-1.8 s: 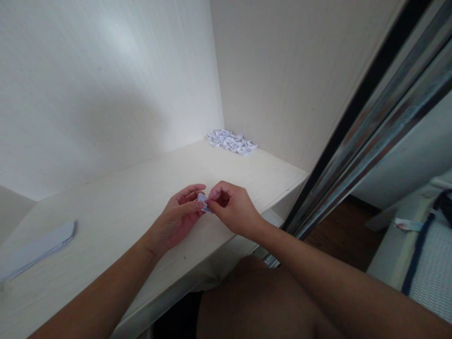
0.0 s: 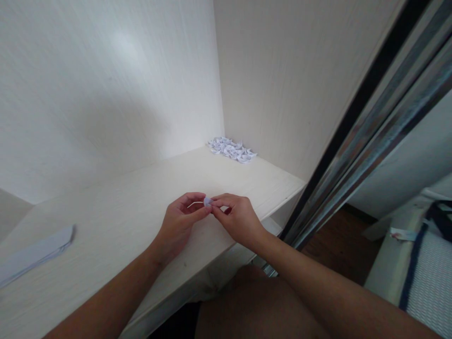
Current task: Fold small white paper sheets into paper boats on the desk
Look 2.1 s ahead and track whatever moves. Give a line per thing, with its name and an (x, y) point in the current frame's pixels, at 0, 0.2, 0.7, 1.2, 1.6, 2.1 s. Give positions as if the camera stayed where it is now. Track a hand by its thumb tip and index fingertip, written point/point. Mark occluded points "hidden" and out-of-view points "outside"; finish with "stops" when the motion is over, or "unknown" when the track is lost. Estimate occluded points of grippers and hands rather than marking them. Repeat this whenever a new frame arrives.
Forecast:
small white paper boat: (208, 203) (208, 203) (208, 199) (265, 166) (260, 157) (261, 157)
left hand: (212, 207)/(205, 197) (212, 207)/(205, 196) (206, 199)/(201, 194) (210, 201)/(208, 196) stops
right hand: (210, 207)/(204, 210) (211, 207)/(204, 208) (211, 208)/(210, 208) (269, 169)/(268, 171) (259, 162)/(264, 158) (261, 159)/(264, 155)

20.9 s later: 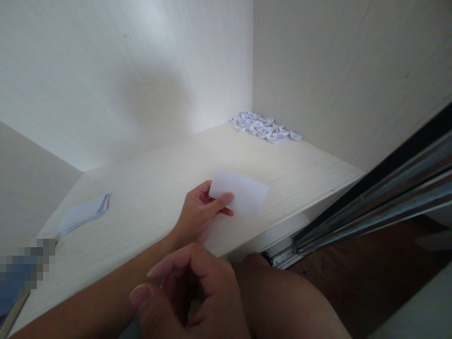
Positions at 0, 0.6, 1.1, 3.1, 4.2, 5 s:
small white paper sheet: (239, 193) (238, 196) (240, 198) (235, 190) (270, 218) (256, 208)
left hand: (236, 194)/(231, 188) (235, 193)/(231, 193) (236, 195)/(232, 194) (231, 193)/(227, 184) (249, 230)/(262, 220) (249, 222)/(248, 218)

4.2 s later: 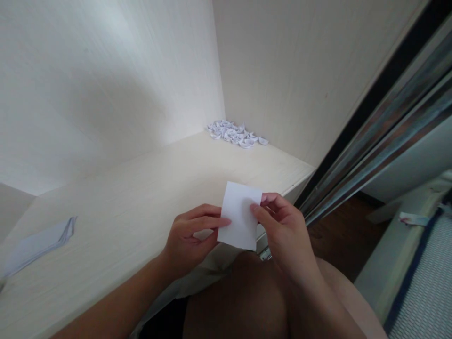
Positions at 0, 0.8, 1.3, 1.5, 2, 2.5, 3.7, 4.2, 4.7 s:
small white paper sheet: (239, 216) (227, 208) (223, 215) (225, 217) (228, 219) (229, 224) (232, 230) stops
left hand: (224, 229)/(233, 218) (223, 222)/(221, 218) (220, 220)/(215, 200) (221, 218)/(217, 204) (222, 218)/(221, 204) (223, 218)/(223, 208) (226, 221)/(225, 213) stops
right hand: (249, 200)/(254, 202) (233, 212)/(232, 216) (231, 210)/(231, 218) (233, 209)/(237, 215) (237, 207)/(242, 205) (237, 214)/(234, 204) (239, 217)/(235, 215) (240, 220)/(238, 219) (242, 219)/(239, 216)

